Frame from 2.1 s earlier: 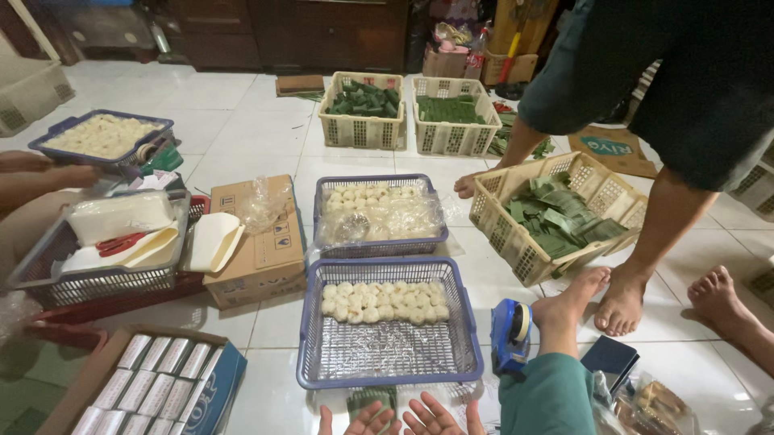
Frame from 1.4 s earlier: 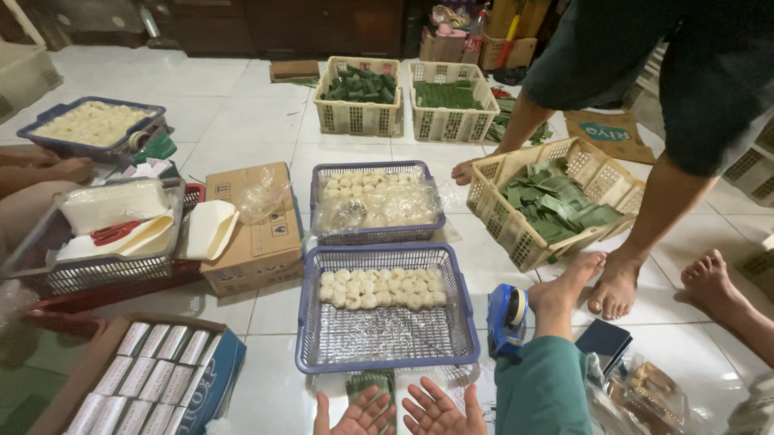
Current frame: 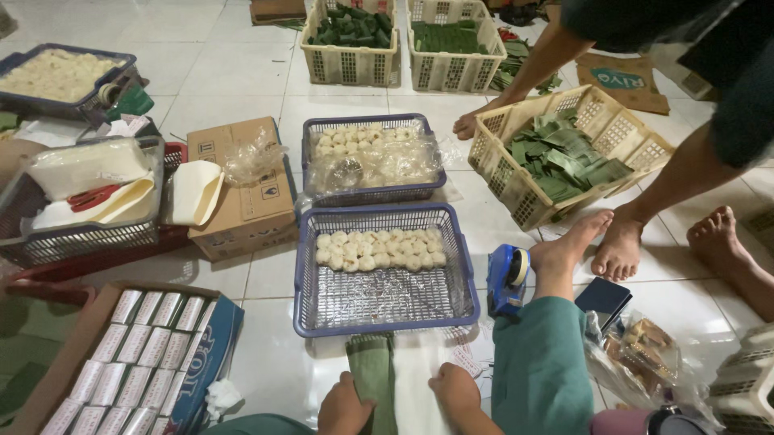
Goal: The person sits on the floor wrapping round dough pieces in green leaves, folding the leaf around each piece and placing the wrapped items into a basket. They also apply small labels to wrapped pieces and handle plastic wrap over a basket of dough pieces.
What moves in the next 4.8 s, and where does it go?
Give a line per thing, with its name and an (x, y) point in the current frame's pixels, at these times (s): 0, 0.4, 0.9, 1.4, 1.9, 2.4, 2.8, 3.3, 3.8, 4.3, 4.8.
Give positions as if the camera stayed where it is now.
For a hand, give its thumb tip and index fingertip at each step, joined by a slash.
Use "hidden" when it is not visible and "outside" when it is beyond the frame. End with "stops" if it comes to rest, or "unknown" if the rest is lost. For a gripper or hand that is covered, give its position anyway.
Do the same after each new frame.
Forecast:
clear plastic wrapping sheet: (417, 384) (417, 393) (413, 379) (421, 384) (439, 231) (437, 264) (427, 279) (427, 279) (427, 237) (422, 286) (420, 288)
left hand: (376, 402)/(350, 377) (388, 384)/(377, 375) (408, 386)/(399, 383) (400, 369)/(403, 396) (417, 370)/(401, 366) (401, 383)/(387, 339) (397, 390)/(382, 343) (392, 388)/(379, 345) (361, 288)/(351, 282) (342, 321)/(348, 318) (317, 346)/(319, 319)
right hand: (428, 379)/(440, 378) (427, 360)/(427, 365) (428, 368)/(421, 373) (443, 358)/(427, 356) (423, 242)/(419, 223) (428, 266)/(421, 254) (419, 291)/(416, 286) (433, 286)/(437, 287) (435, 253)/(433, 247) (416, 298)/(411, 290) (428, 303)/(427, 301)

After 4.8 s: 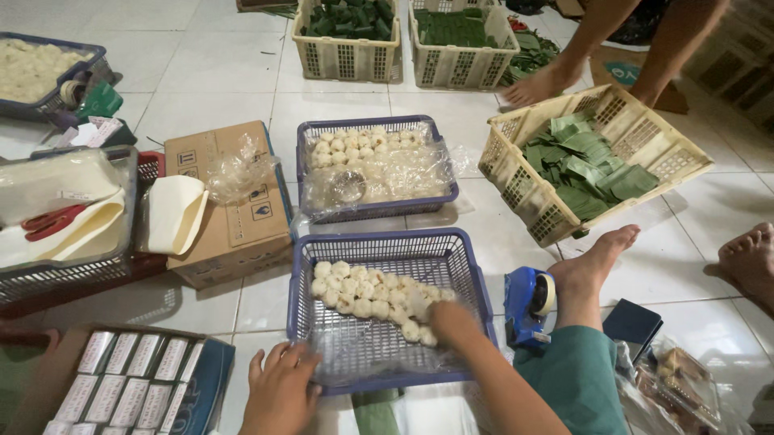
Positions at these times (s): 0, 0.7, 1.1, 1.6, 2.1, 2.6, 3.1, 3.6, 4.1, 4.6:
clear plastic wrapping sheet: (428, 308) (420, 320) (431, 280) (434, 328) (447, 321) (413, 353) (399, 393) (404, 406) (395, 403) outside
round white dough piece: hidden hidden hidden hidden (435, 320) (419, 369) (407, 416) (409, 426) (400, 418) outside
left hand: (318, 385)/(320, 353) (308, 380)/(292, 371) (308, 382)/(293, 374) (309, 380)/(294, 373) (310, 380)/(293, 372) (366, 379)/(354, 352) (369, 403)/(401, 381) (375, 397)/(404, 379) (371, 394)/(401, 375) (388, 434)/(436, 429)
right hand: (437, 324)/(435, 321) (407, 330)/(406, 324) (437, 293)/(430, 278) (407, 330)/(411, 327) (426, 308)/(426, 313) (433, 376)/(411, 340) (425, 424)/(406, 373) outside/(410, 408) outside (429, 421)/(427, 415)

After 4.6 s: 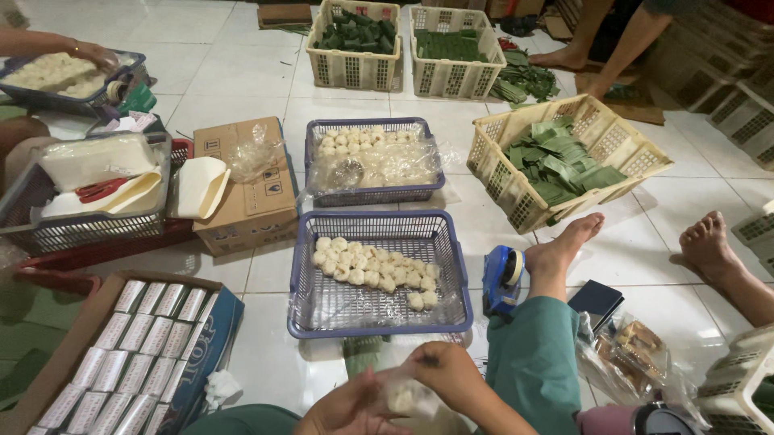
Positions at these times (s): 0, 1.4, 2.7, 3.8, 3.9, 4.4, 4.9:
clear plastic wrapping sheet: (403, 390) (397, 372) (392, 372) (403, 378) (393, 374) (388, 386) (416, 387)
round white dough piece: (403, 398) (397, 379) (392, 379) (405, 381) (397, 380) (389, 387) (418, 390)
green banana leaf wrapper: (362, 355) (362, 355) (362, 355) (362, 355) (362, 355) (362, 355) (370, 395)
left hand: (373, 373)/(415, 376) (382, 362)/(403, 362) (406, 383)/(405, 364) (387, 369)/(397, 366) (384, 372)/(394, 362) (373, 373)/(389, 364) (376, 373)/(347, 368)
right hand: (409, 369)/(408, 365) (403, 357)/(404, 352) (398, 360)/(409, 353) (406, 366)/(407, 360) (409, 373)/(404, 363) (411, 418)/(405, 381) (419, 386)/(417, 376)

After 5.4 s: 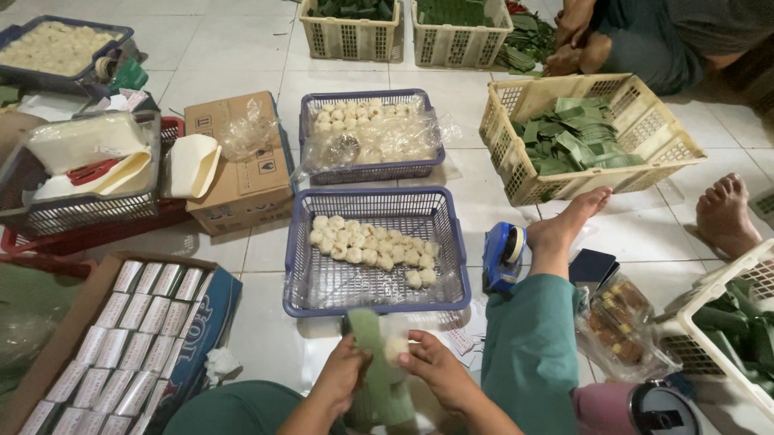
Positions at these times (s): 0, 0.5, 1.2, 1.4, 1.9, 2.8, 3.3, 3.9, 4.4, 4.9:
clear plastic wrapping sheet: (397, 348) (387, 345) (395, 366) (386, 356) hidden hidden hidden hidden hidden hidden
round white dough piece: (397, 350) (388, 349) (396, 372) (386, 361) hidden hidden hidden hidden hidden hidden
green banana leaf wrapper: (377, 369) (390, 365) (394, 379) (387, 371) (385, 372) (403, 365) (404, 368) (398, 377) (393, 363) (391, 361)
left hand: (372, 349)/(372, 334) (386, 351)/(389, 341) (397, 365)/(401, 345) (384, 353)/(391, 342) (380, 346)/(387, 337) (394, 357)/(411, 355) (403, 366)/(409, 359) (395, 370)/(402, 362) (379, 350)/(391, 342) (392, 371)/(393, 344)
right hand: (405, 358)/(403, 340) (395, 361)/(397, 345) (409, 318)/(405, 315) (413, 330)/(410, 320) (407, 374)/(391, 351) (409, 377)/(421, 373) (417, 371)/(423, 368) (412, 373)/(408, 347) (406, 387)/(393, 364) (403, 370)/(401, 343)

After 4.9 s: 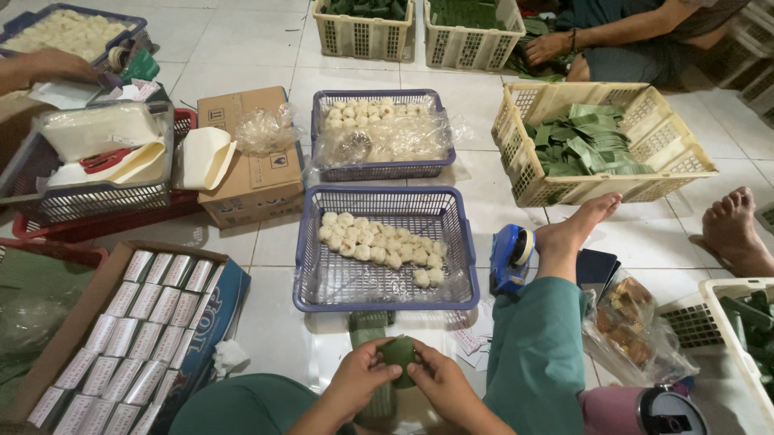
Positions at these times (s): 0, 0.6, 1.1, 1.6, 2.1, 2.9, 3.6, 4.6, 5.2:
green banana leaf wrapper: (398, 359) (399, 363) (401, 364) (402, 364) (413, 367) (403, 360) (398, 360) (377, 357) (385, 360)
left hand: (397, 369)/(398, 342) (396, 379)/(394, 340) (398, 378)/(406, 356) (399, 378)/(405, 353) (332, 341)/(315, 339) (389, 372)/(389, 353) (395, 369)/(390, 353) (376, 361)/(367, 339) (384, 362)/(375, 340)
right hand: (408, 368)/(406, 341) (409, 375)/(407, 358) (409, 376)/(406, 365) (410, 377)/(405, 365) (418, 370)/(414, 361) (411, 360)/(404, 353) (407, 366)/(393, 356) (455, 338)/(465, 323) (471, 335)/(472, 333)

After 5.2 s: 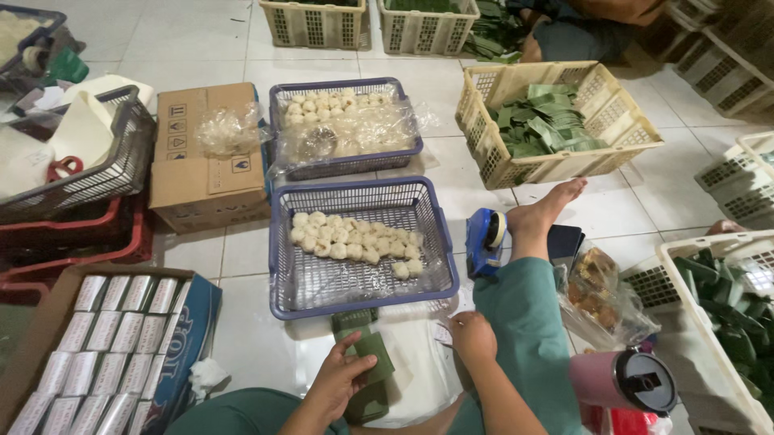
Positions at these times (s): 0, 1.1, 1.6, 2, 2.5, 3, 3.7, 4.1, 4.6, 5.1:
small white printed label: (450, 329) (381, 353) (380, 352) (379, 352) (382, 365) (377, 362) (377, 362) (366, 361) hidden hidden
left hand: (371, 359)/(359, 337) (376, 359)/(360, 330) (375, 356)/(358, 328) (375, 356)/(359, 329) (385, 360)/(381, 347) (379, 356)/(375, 342) (372, 352)/(373, 344) (363, 347)/(370, 347) (379, 365)/(375, 343) (368, 360)/(367, 346)
right hand: (453, 320)/(454, 318) (388, 355)/(393, 355) (391, 352)/(393, 352) (393, 354)/(394, 341) (413, 340)/(394, 324) (390, 359)/(387, 345) (389, 390)/(384, 374) (386, 384)/(377, 358) (389, 363)/(390, 339) (477, 267)/(514, 261)

